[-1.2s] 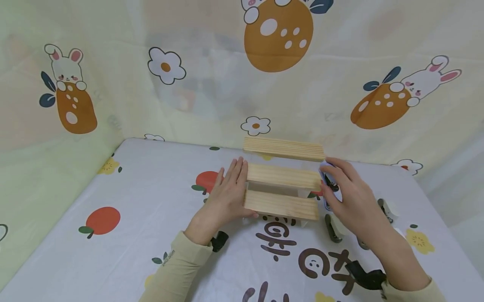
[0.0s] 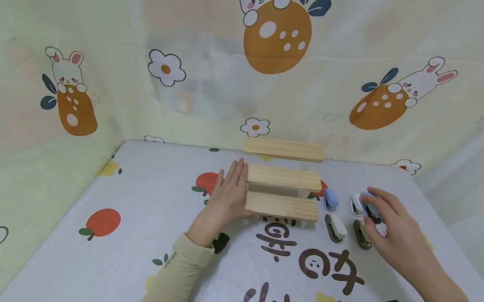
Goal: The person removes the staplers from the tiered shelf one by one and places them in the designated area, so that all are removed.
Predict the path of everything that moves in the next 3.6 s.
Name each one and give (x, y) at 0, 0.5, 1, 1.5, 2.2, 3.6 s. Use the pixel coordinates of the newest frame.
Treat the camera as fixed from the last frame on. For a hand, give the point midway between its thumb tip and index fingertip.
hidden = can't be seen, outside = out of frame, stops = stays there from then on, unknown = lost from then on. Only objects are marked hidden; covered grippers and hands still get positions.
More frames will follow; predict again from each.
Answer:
blue-gray mini stapler: (371, 208) (390, 220) (395, 230) (401, 241) (411, 251) (410, 276)
right hand: (366, 206) (384, 217) (387, 227) (393, 239) (403, 251) (400, 275)

